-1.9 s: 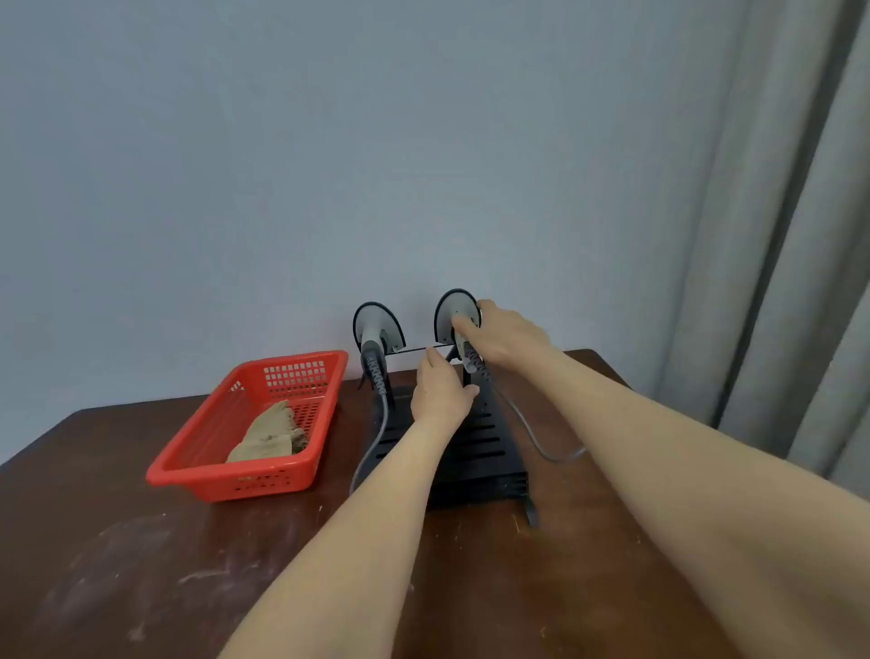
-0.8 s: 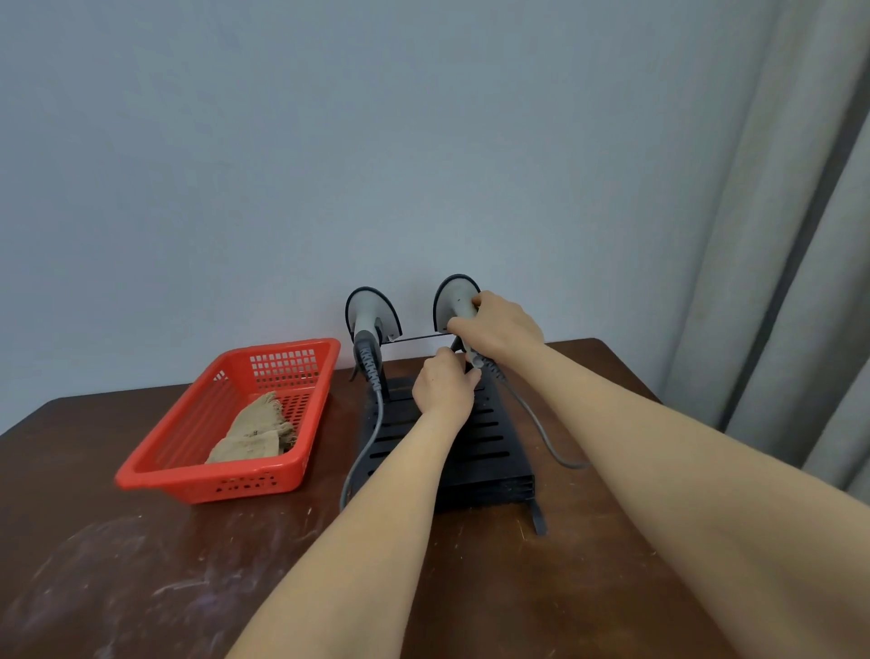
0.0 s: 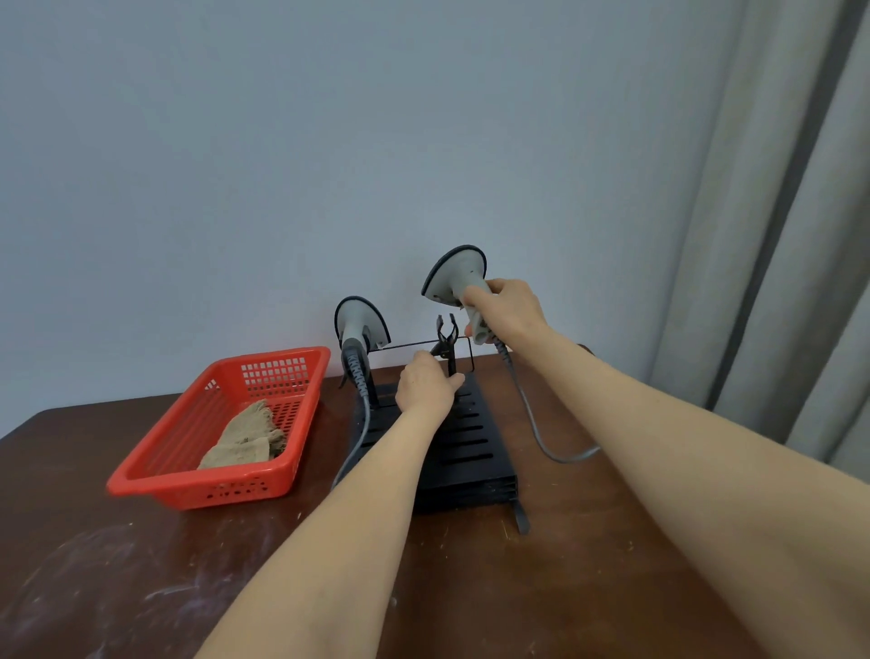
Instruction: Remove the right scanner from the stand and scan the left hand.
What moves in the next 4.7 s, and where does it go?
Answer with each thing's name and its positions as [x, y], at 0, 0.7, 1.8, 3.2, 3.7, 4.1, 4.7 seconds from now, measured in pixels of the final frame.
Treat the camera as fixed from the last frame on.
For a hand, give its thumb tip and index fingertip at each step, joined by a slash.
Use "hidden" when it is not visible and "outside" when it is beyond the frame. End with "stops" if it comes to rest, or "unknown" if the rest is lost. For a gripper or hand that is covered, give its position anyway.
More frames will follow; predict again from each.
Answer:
gray corded barcode scanner: [466, 288] [465, 295] [470, 370] [459, 395] [458, 395] [442, 396] [440, 394]
left hand: [458, 373]/[431, 371] [425, 316]/[439, 337] [452, 385]/[457, 381] [311, 342]/[326, 338] [296, 343]/[317, 347] [243, 328]/[337, 351] [255, 322]/[348, 347]
right hand: [468, 299]/[468, 309] [485, 316]/[473, 320] [456, 383]/[452, 399] [428, 395]/[445, 419] [427, 394]/[434, 421] [406, 398]/[420, 424] [403, 404]/[419, 422]

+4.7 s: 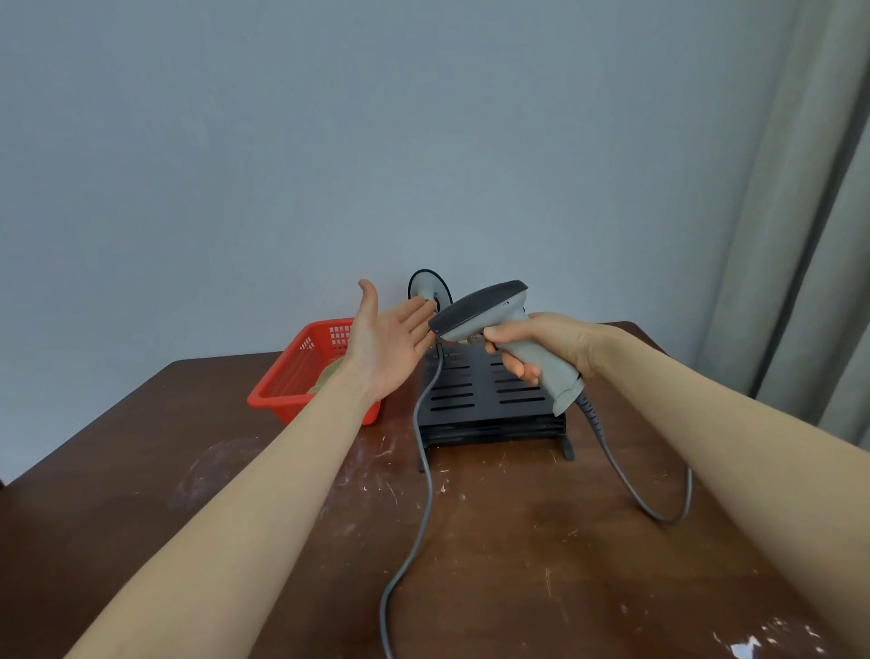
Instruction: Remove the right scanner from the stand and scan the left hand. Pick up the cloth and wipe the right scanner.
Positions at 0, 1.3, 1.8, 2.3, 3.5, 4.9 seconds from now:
gray corded barcode scanner: [507, 329] [510, 322] [529, 299] [543, 295] [497, 291] [527, 282]
beige cloth: [325, 375] [325, 375] [325, 375] [325, 375] [356, 385] [509, 236]
left hand: [366, 275]/[428, 303] [389, 262]/[443, 296] [469, 308]/[487, 335] [566, 345]/[561, 346] [359, 387]/[352, 376] [493, 251]/[493, 234]
right hand: [479, 335]/[489, 353] [480, 325]/[495, 344] [507, 279]/[499, 304] [523, 272]/[511, 296] [483, 305]/[481, 323] [564, 283]/[522, 327]

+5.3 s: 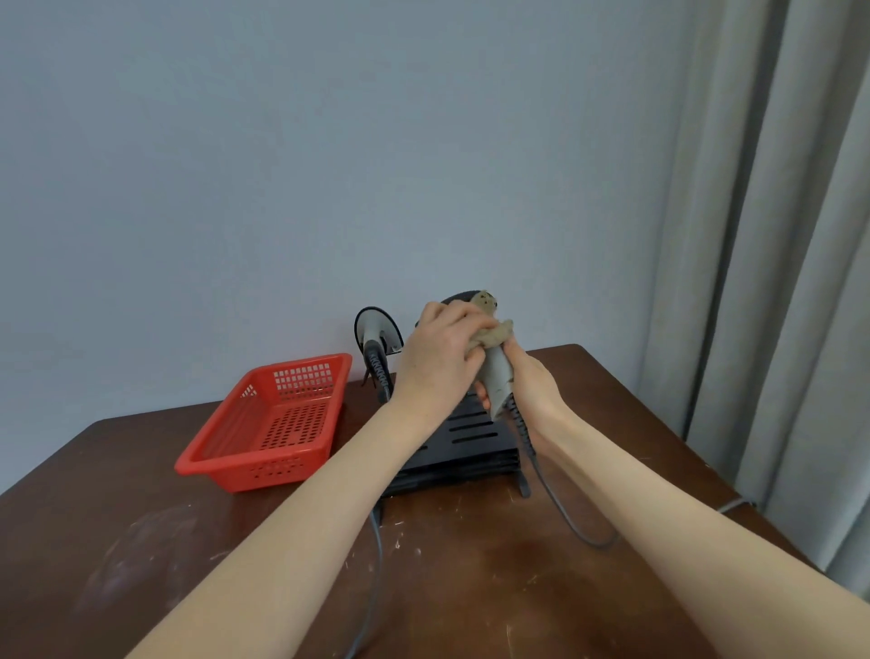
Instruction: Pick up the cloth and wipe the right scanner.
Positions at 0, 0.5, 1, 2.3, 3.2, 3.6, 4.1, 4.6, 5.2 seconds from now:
gray corded barcode scanner: [488, 345] [499, 341] [488, 320] [492, 329] [527, 336] [521, 323] [523, 334] [498, 324] [497, 322]
beige cloth: [488, 326] [489, 321] [511, 338] [524, 376] [516, 327] [539, 341] [504, 345] [557, 324] [535, 345]
left hand: [476, 341]/[492, 320] [482, 329]/[492, 313] [504, 348]/[517, 329] [519, 377]/[523, 386] [507, 335]/[515, 321] [525, 352]/[536, 335] [506, 338]/[505, 328] [541, 306]/[563, 317] [510, 335]/[536, 341]
right hand: [504, 327]/[477, 374] [520, 325]/[486, 369] [521, 337]/[505, 366] [525, 336]/[517, 362] [550, 332]/[525, 366] [551, 335]/[529, 366] [536, 331]/[511, 345] [531, 331]/[512, 341] [525, 334]/[508, 337]

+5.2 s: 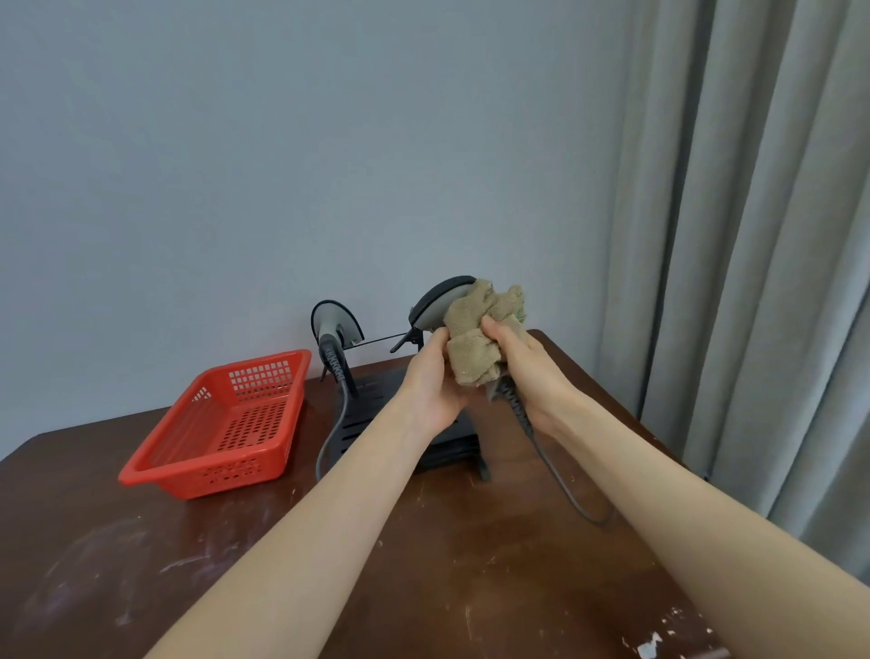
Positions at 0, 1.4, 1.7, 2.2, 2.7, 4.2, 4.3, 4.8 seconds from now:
gray corded barcode scanner: [450, 310] [466, 317] [475, 319] [471, 336] [476, 322] [471, 329] [470, 339] [461, 321]
beige cloth: [480, 330] [500, 303] [477, 351] [498, 325] [520, 302] [504, 307] [489, 326] [489, 346]
left hand: [464, 322]/[490, 327] [473, 364]/[472, 355] [478, 389]/[488, 370] [479, 398]/[484, 374] [486, 396]/[490, 367] [488, 394]/[487, 369] [489, 396]/[491, 374] [480, 392]/[477, 374]
right hand: [477, 320]/[462, 324] [488, 306]/[480, 280] [467, 354]/[449, 337] [491, 327]/[478, 312] [505, 303]/[509, 277] [490, 309]/[486, 285] [484, 328]/[474, 307] [467, 336]/[461, 326]

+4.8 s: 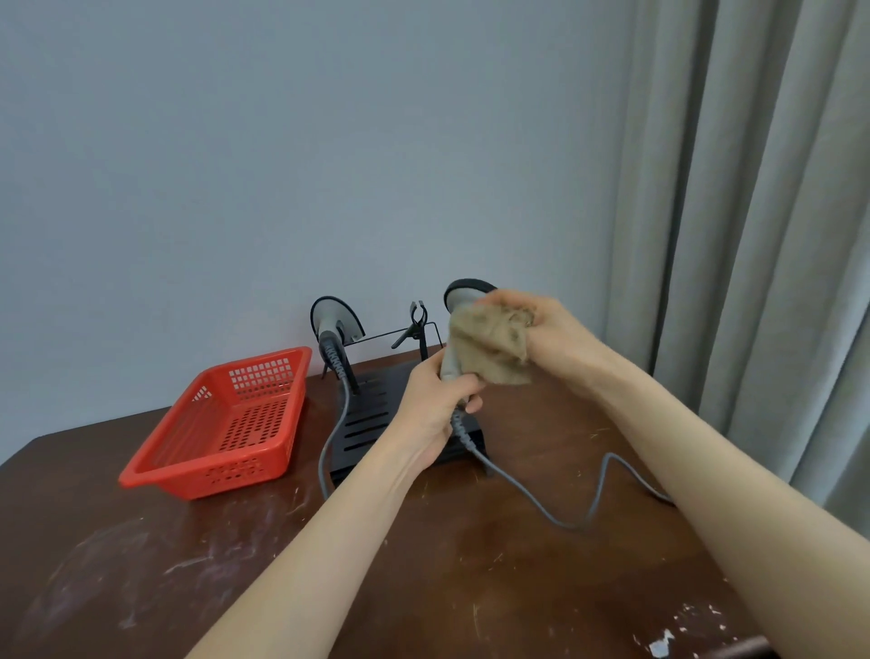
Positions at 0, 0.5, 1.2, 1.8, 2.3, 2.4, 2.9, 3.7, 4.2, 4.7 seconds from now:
beige cloth: [492, 341] [555, 314] [503, 317] [475, 374] [505, 338] [507, 301] [490, 356] [494, 356] [516, 356] [523, 338]
left hand: [484, 388]/[481, 369] [453, 339]/[478, 346] [443, 332]/[477, 347] [438, 332]/[477, 346] [439, 334]/[475, 348] [439, 333]/[476, 346] [448, 324]/[476, 337] [441, 346]/[474, 356] [440, 355]/[472, 363] [436, 356]/[469, 356]
right hand: [470, 331]/[464, 321] [553, 268]/[540, 296] [499, 319]/[478, 300] [467, 381]/[440, 366] [485, 338]/[466, 323] [498, 304]/[480, 277] [481, 363]/[453, 343] [480, 367]/[461, 344] [492, 345]/[475, 332] [504, 318]/[500, 301]

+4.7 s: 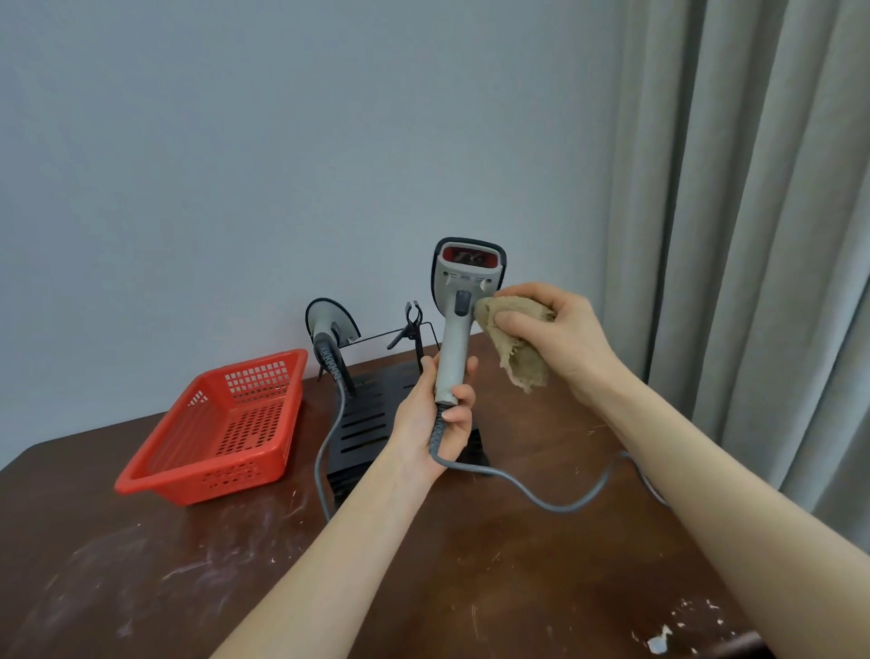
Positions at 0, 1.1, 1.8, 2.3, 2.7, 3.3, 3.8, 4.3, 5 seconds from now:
gray corded barcode scanner: [462, 304] [502, 307] [496, 317] [504, 308] [499, 315] [496, 318] [496, 317] [496, 319] [467, 312]
beige cloth: [517, 336] [548, 343] [546, 342] [538, 334] [549, 342] [550, 340] [549, 393] [594, 360] [588, 351]
left hand: [430, 356]/[464, 355] [508, 357]/[515, 349] [486, 350]/[524, 363] [482, 338]/[526, 354] [489, 340]/[523, 361] [484, 342]/[521, 364] [479, 340]/[520, 364] [510, 353]/[520, 344] [491, 333]/[494, 324]
right hand: [497, 316]/[492, 299] [529, 330]/[527, 309] [533, 336]/[514, 325] [529, 327]/[506, 308] [538, 333]/[522, 312] [537, 329]/[523, 310] [525, 390]/[500, 385] [577, 329]/[578, 324] [565, 332]/[563, 332]

